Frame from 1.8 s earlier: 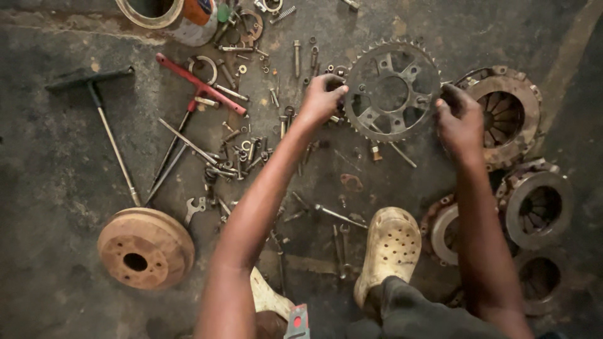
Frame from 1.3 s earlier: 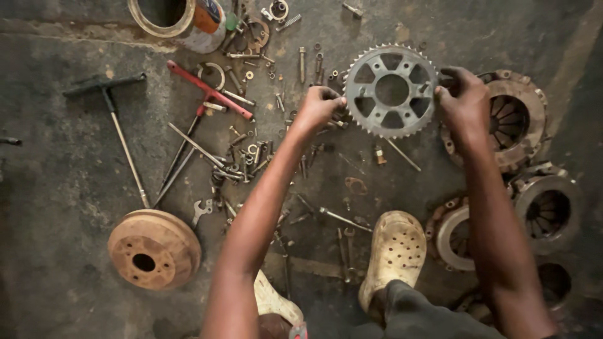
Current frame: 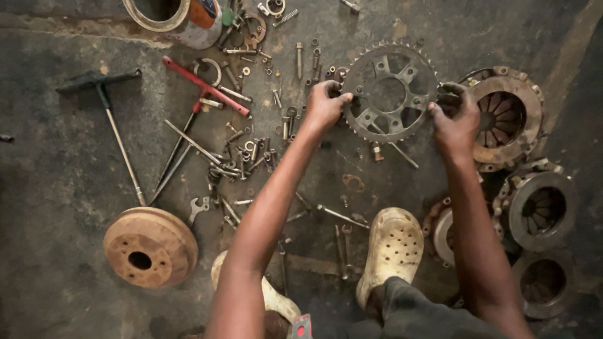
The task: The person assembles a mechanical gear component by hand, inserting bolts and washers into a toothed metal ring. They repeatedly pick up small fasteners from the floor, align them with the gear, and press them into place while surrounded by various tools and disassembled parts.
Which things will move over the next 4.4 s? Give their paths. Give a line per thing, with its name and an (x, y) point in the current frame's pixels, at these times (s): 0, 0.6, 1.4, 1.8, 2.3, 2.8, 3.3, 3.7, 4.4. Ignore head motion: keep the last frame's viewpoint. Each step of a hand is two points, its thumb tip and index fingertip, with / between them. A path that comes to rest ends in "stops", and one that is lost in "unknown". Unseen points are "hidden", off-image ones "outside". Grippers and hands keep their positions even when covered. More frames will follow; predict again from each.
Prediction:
short bolt with nut: (376, 151) (376, 151) (381, 174) (383, 188) (384, 185) (391, 180) (397, 177) (395, 176) hidden
left hand: (350, 96)/(346, 93) (346, 93)/(343, 94) (371, 185)/(370, 174) (381, 196)/(382, 177) (379, 193)/(381, 182) (384, 185)/(386, 172) (381, 175)/(381, 161) (384, 176)/(382, 172) (394, 179)/(395, 171)
right hand: (432, 104)/(445, 87) (438, 123)/(456, 104) (385, 183)/(393, 170) (391, 195)/(391, 180) (394, 191)/(392, 180) (401, 183)/(399, 178) (407, 180)/(406, 172) (405, 181)/(405, 173) (396, 186)/(398, 164)

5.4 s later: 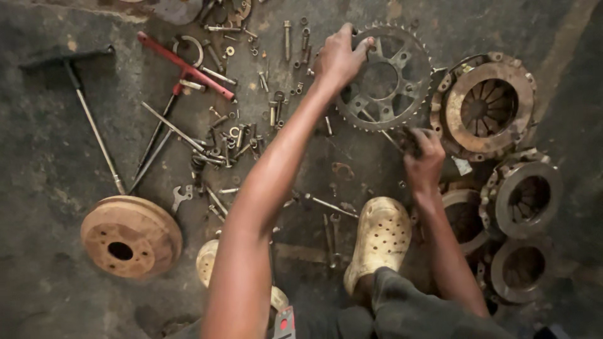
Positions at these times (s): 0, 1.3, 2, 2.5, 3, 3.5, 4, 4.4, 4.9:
left hand: (371, 39)/(352, 35) (366, 35)/(354, 37) (368, 36)/(352, 33) (367, 38)/(350, 35) (355, 53)/(334, 30) (356, 81)/(343, 53) (349, 85)/(330, 55) (379, 143)/(386, 98) (382, 115)/(393, 87)
right hand: (410, 143)/(412, 128) (390, 129)/(391, 124) (401, 133)/(406, 120) (398, 126)/(392, 124) (397, 123)/(395, 123) (399, 121)/(397, 123) (397, 122)/(396, 123) (405, 121)/(401, 120) (414, 122)/(416, 116)

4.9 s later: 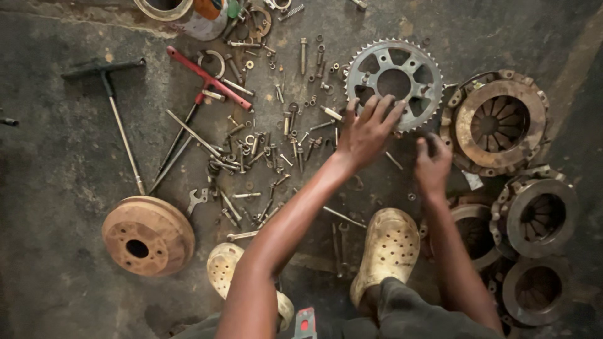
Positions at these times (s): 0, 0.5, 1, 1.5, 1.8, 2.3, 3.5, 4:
short bolt with nut: hidden hidden hidden hidden hidden (370, 176) (370, 165) (372, 163)
left hand: (389, 129)/(401, 102) (391, 133)/(402, 101) (382, 132)/(401, 104) (392, 116)/(377, 82) (362, 98)/(350, 75) (359, 184)/(356, 165) (362, 165)/(363, 155) (361, 164)/(364, 155)
right hand: (420, 136)/(423, 132) (364, 191)/(364, 181) (369, 202)/(376, 179) (363, 217)/(367, 210) (353, 219)/(356, 199) (375, 186)/(376, 170) (382, 176)/(388, 149) (385, 180)/(392, 167)

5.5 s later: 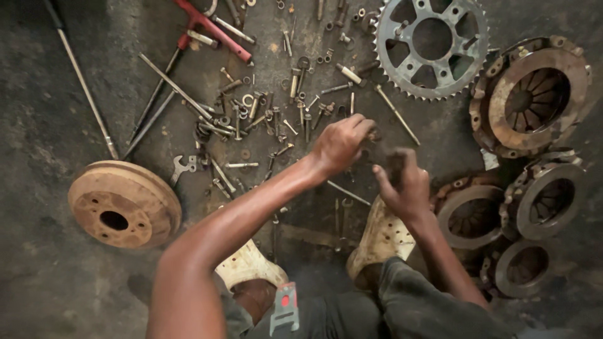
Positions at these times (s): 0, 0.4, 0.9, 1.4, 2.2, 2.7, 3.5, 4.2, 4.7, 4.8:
left hand: (358, 142)/(370, 125) (353, 133)/(361, 121) (362, 131)/(368, 123) (366, 131)/(371, 123) (367, 135)/(370, 126) (367, 136)/(363, 125) (368, 140)/(367, 128) (369, 139)/(366, 128) (388, 98)/(365, 74) (395, 81)/(364, 57)
right hand: (377, 169)/(394, 156) (377, 166)/(389, 154) (397, 142)/(390, 142) (388, 154)/(398, 138) (380, 155)/(388, 127) (417, 126)/(426, 120) (428, 104)/(440, 93) (434, 104)/(456, 89) (461, 92)/(451, 102) (459, 92)/(452, 106)

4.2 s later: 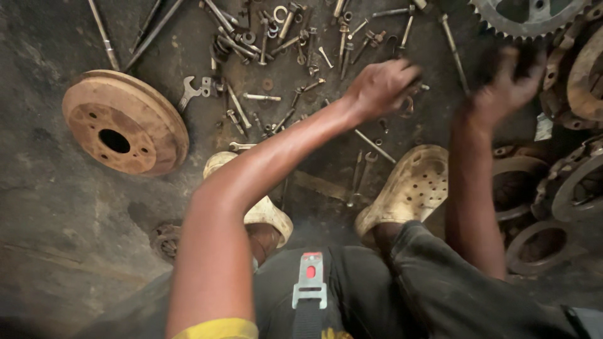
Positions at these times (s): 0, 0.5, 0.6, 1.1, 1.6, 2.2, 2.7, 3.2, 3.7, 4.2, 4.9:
toothed metal sprocket: (528, 11) outside outside outside outside outside outside outside outside outside outside
left hand: (415, 88)/(415, 73) (463, 31)/outside (474, 12)/outside (460, 5)/outside (452, 7)/outside (453, 10)/outside (454, 11)/outside (459, 8)/outside (460, 9)/outside (455, 4)/outside outside
right hand: (509, 51)/(537, 37) (552, 38)/(533, 50) (550, 37)/(534, 55) (528, 47)/(514, 59) (516, 54)/(500, 68) (520, 57)/(507, 66) (521, 56)/(514, 57) (519, 59)/(512, 57) (519, 56)/(511, 57) (515, 60)/(515, 52) (508, 61)/(514, 50)

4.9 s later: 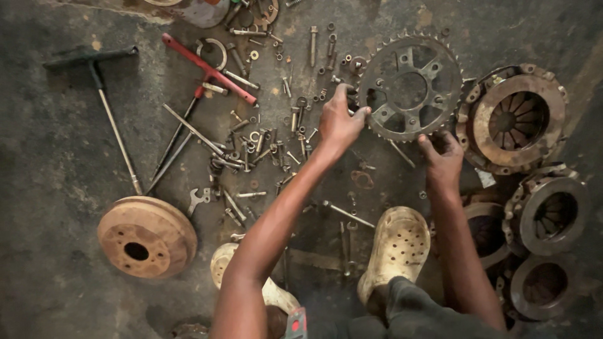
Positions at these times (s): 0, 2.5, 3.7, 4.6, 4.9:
toothed metal sprocket: (410, 88) (390, 109) stops
short bolt with nut: (367, 167) hidden (353, 192) hidden hidden
left hand: (368, 109)/(351, 90) (274, 145)/(282, 131) (350, 196)/(356, 186) (332, 143)/(333, 126) (328, 141)/(328, 122)
right hand: (421, 137)/(425, 129) (363, 181)/(364, 167) (361, 200)/(359, 193) (366, 187)/(373, 172) (366, 184)/(368, 172)

